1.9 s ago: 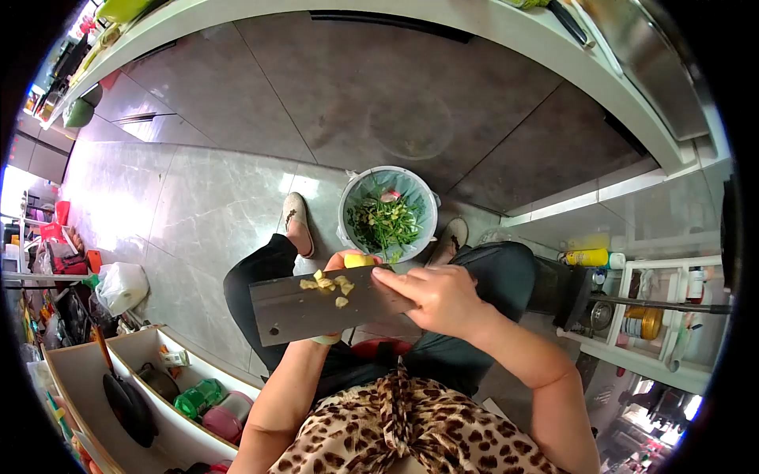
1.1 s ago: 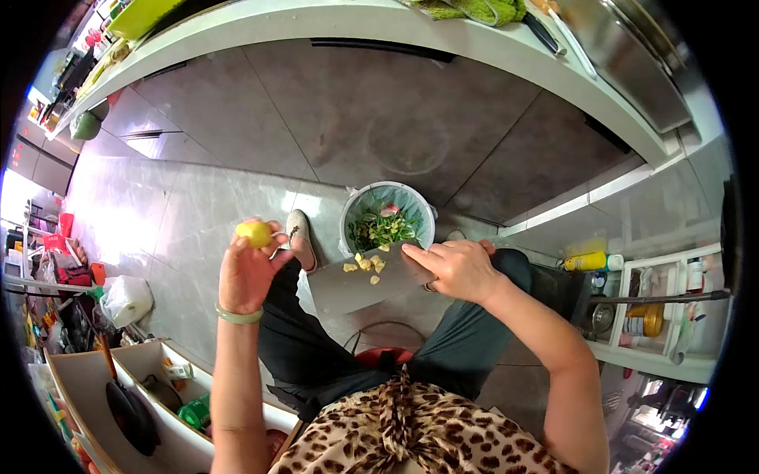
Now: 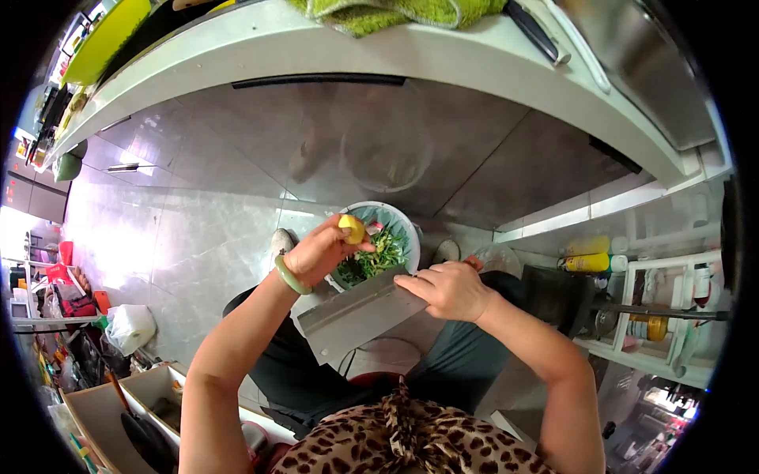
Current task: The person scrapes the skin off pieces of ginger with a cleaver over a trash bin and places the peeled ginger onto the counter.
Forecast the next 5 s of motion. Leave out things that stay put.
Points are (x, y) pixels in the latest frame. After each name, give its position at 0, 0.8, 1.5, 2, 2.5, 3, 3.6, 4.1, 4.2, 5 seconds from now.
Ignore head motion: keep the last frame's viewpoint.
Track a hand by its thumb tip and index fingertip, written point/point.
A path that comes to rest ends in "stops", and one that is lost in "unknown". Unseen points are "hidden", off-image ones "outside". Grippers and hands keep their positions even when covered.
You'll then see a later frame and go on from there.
steel cleaver: (364, 314) (364, 306) (341, 273) (335, 249) (373, 260) (395, 285) (432, 307) (356, 378) (356, 376) (363, 362)
small round ginger piece: (351, 229) (167, 33) (171, 48) (171, 48) (171, 48) (171, 48) (171, 48) hidden hidden hidden
knobby ginger piece: hidden (90, 88) (90, 88) (95, 119) (108, 161) (358, 328) (374, 325) (372, 320) (373, 317) (377, 313)
left hand: (337, 212)/(353, 206) (167, 24)/(152, 16) (103, 67)/(91, 60) (95, 73)/(86, 65) (79, 169)/(90, 142) (313, 302)/(344, 294) (371, 337)/(370, 305) (372, 328)/(368, 304) (374, 325)/(369, 301) (359, 304)/(386, 297)
right hand: (416, 275)/(392, 262) (392, 296)/(376, 277) (363, 265)/(358, 248) (346, 247)/(344, 233) (371, 263)/(378, 258) (400, 323)/(397, 312) (439, 343)/(441, 323) (415, 353)/(393, 337) (415, 351)/(392, 334) (415, 336)/(397, 317)

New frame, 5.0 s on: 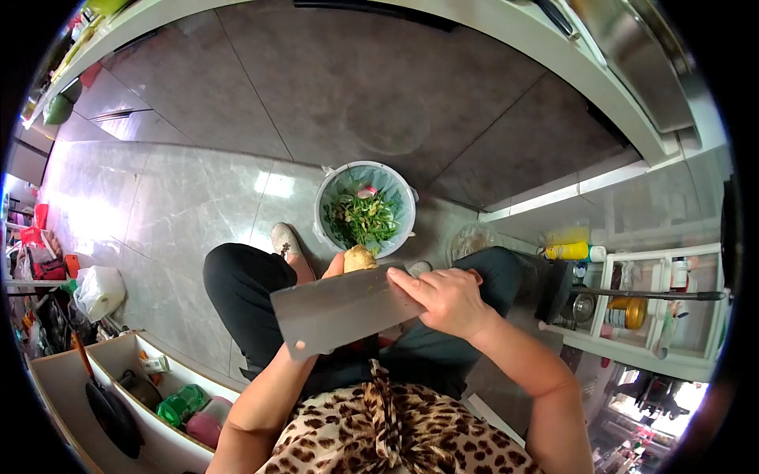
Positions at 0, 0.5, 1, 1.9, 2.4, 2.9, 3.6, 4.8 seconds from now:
steel cleaver: (346, 309) (370, 223) (333, 306) (330, 300) (345, 301) (327, 262) (326, 318) (361, 226)
knobby ginger piece: (359, 260) (344, 266) (359, 256) (351, 254) (357, 261) (339, 242) (351, 262) (342, 263)
left hand: (344, 243)/(371, 241) (348, 259)/(338, 233) (356, 261)/(352, 229) (329, 241)/(346, 226) (349, 260)/(354, 238) (343, 253)/(337, 223) (347, 261)/(348, 231) (334, 255)/(333, 226)
right hand: (403, 282)/(386, 255) (409, 229)/(398, 215) (382, 299)/(368, 252) (385, 293)/(372, 246) (399, 276)/(379, 249) (392, 251)/(372, 225) (384, 286)/(368, 261) (407, 229)/(395, 216)

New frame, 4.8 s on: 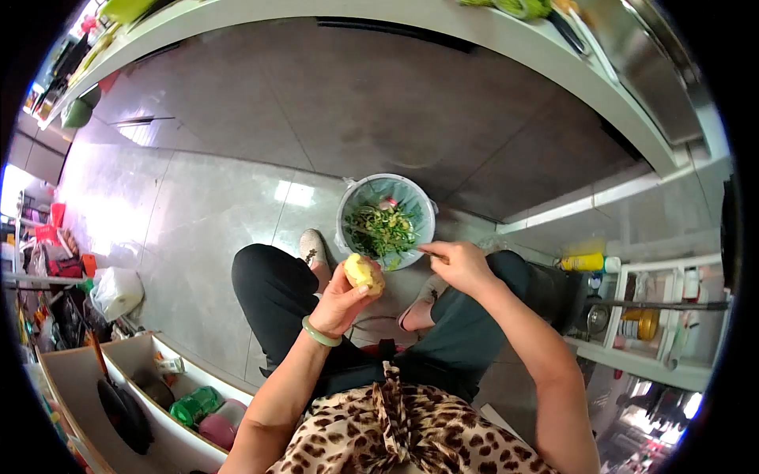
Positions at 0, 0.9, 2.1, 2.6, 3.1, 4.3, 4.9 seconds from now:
steel cleaver: (382, 239) (352, 265) (353, 308) (347, 326) (343, 300) (337, 314) (363, 276)
knobby ginger piece: (363, 275) (369, 286) (362, 271) (366, 276) (359, 268) (364, 270) (373, 299)
left hand: (356, 267)/(355, 240) (353, 270)/(358, 242) (337, 269)/(353, 257) (336, 261)/(352, 249) (335, 262)/(358, 244) (335, 246)/(363, 242) (367, 292)/(369, 263)
right hand: (426, 243)/(414, 230) (408, 266)/(393, 241) (407, 305)/(397, 259) (405, 298)/(392, 272) (407, 287)/(389, 261) (398, 299)/(379, 265) (413, 272)/(401, 253)

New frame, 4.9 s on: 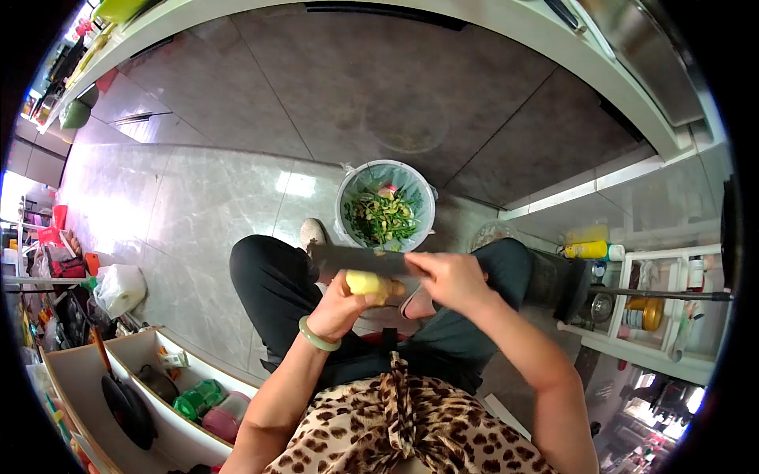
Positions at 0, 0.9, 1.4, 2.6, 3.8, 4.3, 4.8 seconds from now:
steel cleaver: (362, 262) (329, 308) (377, 235) (376, 242) (334, 302) (333, 269) (328, 298)
knobby ginger piece: (371, 284) (361, 258) (366, 274) (366, 271) (360, 258) (346, 247) (360, 249)
left hand: (364, 276)/(366, 248) (332, 244)/(347, 226) (351, 266)/(358, 236) (347, 256)/(357, 237) (314, 239)/(355, 236) (322, 241)/(348, 228) (326, 237)/(337, 226)
right hand: (412, 257)/(399, 237) (398, 286)/(377, 255) (418, 248)/(408, 227) (421, 243)/(409, 221) (399, 284)/(376, 251) (397, 271)/(382, 243) (389, 287)/(374, 250)

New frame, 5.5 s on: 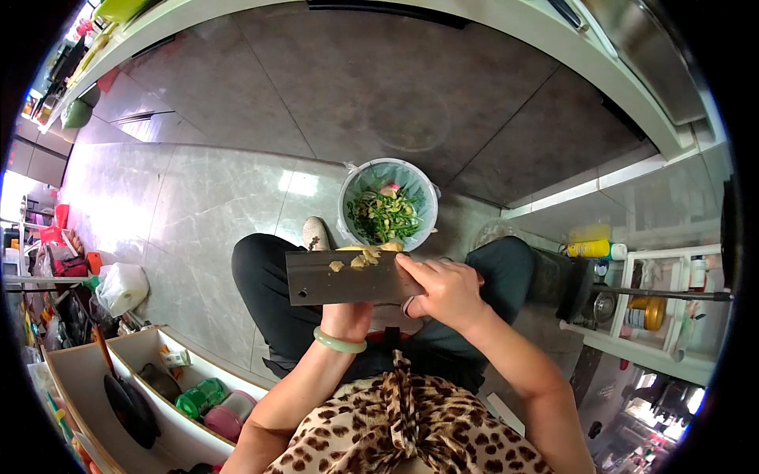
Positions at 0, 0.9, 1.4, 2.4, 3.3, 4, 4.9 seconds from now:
steel cleaver: (346, 277) (341, 262) (334, 291) (358, 251) (341, 306) (351, 275) (346, 249)
knobby ginger piece: (365, 249) (367, 249) (368, 250) (376, 279) (369, 259) (364, 245) (379, 272)
left hand: (334, 240)/(351, 233) (346, 243)/(352, 229) (333, 244)/(349, 230) (356, 260)/(369, 240) (309, 230)/(358, 228) (315, 230)/(355, 220) (345, 240)/(355, 211)
right hand: (406, 266)/(390, 236) (411, 266)/(394, 232) (398, 275)/(384, 244) (418, 252)/(407, 226) (412, 281)/(396, 251) (418, 258)/(399, 231) (417, 245)/(397, 218)

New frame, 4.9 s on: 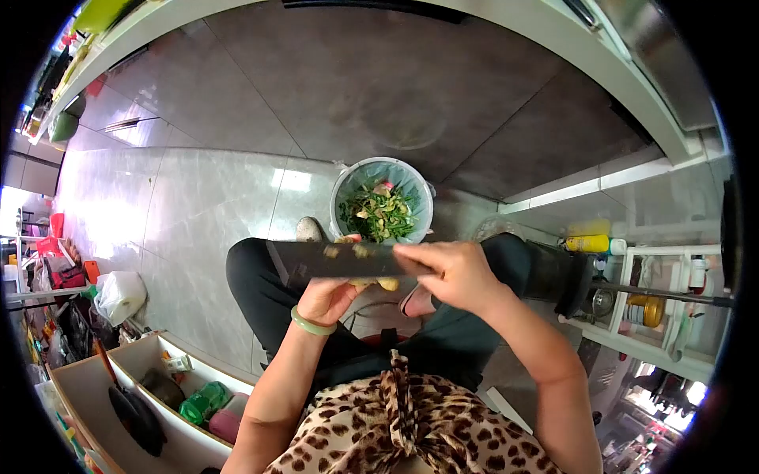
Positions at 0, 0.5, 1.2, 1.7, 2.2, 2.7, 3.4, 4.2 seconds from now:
steel cleaver: (338, 261) (341, 335) (377, 247) (340, 321) (347, 265) (338, 309) (334, 251) (336, 317)
knobby ginger piece: (372, 282) (358, 270) (361, 291) (361, 270) (364, 298) (362, 265) (361, 277) (358, 269)
left hand: (337, 252)/(346, 219) (346, 266)/(352, 235) (335, 274)/(361, 251) (330, 254)/(354, 241) (339, 272)/(351, 243) (313, 246)/(346, 240) (359, 263)/(350, 226) (353, 266)/(353, 244)
right hand: (410, 255)/(390, 228) (399, 294)/(383, 273) (431, 252)/(416, 227) (402, 286)/(385, 264) (410, 260)/(391, 233) (402, 279)/(379, 252) (401, 246)/(385, 222) (392, 278)/(376, 259)

